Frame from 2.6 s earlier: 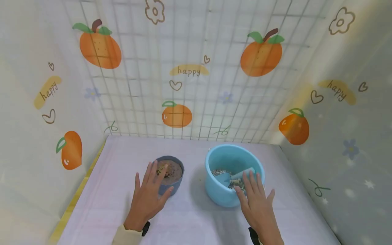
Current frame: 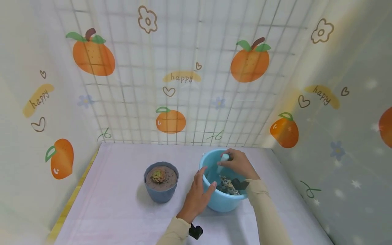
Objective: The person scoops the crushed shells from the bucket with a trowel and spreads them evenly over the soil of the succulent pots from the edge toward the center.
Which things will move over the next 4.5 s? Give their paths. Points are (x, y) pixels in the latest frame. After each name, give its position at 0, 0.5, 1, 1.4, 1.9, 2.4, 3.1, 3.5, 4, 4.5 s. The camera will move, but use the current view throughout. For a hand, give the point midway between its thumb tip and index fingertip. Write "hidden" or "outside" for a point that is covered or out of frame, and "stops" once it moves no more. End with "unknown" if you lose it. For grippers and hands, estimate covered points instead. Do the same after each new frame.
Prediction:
light blue plastic trowel: (219, 170) (219, 166) (220, 167) (222, 169) (222, 171) (221, 173) (221, 174) stops
right hand: (231, 159) (231, 150) (232, 153) (236, 158) (236, 154) (235, 161) stops

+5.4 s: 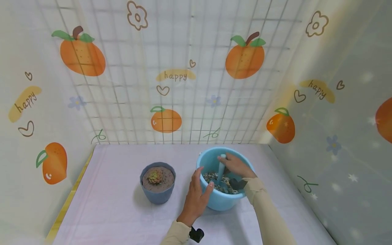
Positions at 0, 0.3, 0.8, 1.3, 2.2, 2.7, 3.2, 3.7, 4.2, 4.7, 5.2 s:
light blue plastic trowel: (220, 174) (221, 174) (221, 172) (223, 170) (225, 164) (225, 158) (209, 153) (189, 153) (182, 159) stops
left hand: (219, 172) (219, 171) (219, 172) (219, 172) (217, 168) (206, 161) (185, 155) (167, 155) (162, 161) (159, 167) (158, 167)
right hand: (232, 159) (232, 158) (235, 152) (238, 147) (245, 140) (246, 135) (232, 129) (210, 132) (203, 136) (201, 137) (201, 139)

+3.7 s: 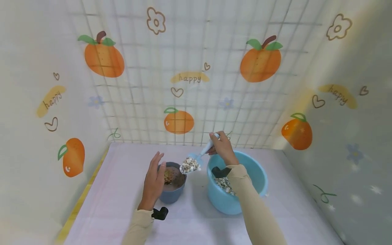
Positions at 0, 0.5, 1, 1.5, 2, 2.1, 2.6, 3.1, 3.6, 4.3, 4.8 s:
light blue plastic trowel: (200, 155) (193, 160) stops
left hand: (178, 156) (174, 161) (171, 167) (169, 168) (170, 168) (170, 168) (170, 167) stops
right hand: (222, 134) (215, 139) (213, 140) stops

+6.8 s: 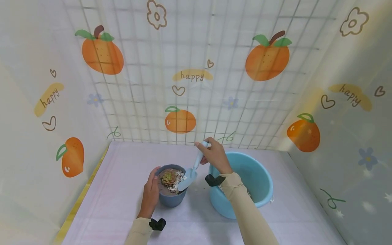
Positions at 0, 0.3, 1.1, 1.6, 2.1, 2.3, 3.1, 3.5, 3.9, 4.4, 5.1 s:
light blue plastic trowel: (195, 168) (195, 168) (202, 163) (234, 152) (239, 162) (238, 164) (231, 172) (229, 172) (230, 180) stops
left hand: (172, 169) (172, 169) (174, 166) (196, 161) (227, 169) (230, 171) (229, 174) stops
right hand: (210, 144) (210, 144) (221, 137) (258, 129) (262, 139) (259, 142) (242, 153) (242, 159) (244, 164) (246, 167) (245, 164)

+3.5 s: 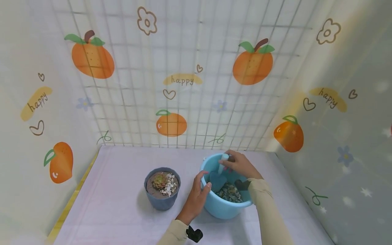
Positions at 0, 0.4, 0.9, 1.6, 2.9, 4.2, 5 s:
light blue plastic trowel: (219, 173) (221, 180) (222, 184) (222, 182) (225, 175) (212, 163) (193, 165)
left hand: (220, 174) (220, 174) (219, 174) (220, 175) (220, 175) (184, 162) (164, 165)
right hand: (232, 159) (233, 164) (235, 167) (234, 165) (240, 148) (232, 137) (214, 141)

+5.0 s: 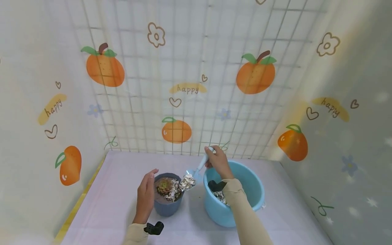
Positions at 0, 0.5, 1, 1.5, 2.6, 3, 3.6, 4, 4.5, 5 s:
left hand: (169, 170) (166, 174) (167, 177) (167, 177) stops
right hand: (217, 147) (216, 149) (216, 151) (215, 151) (214, 152) stops

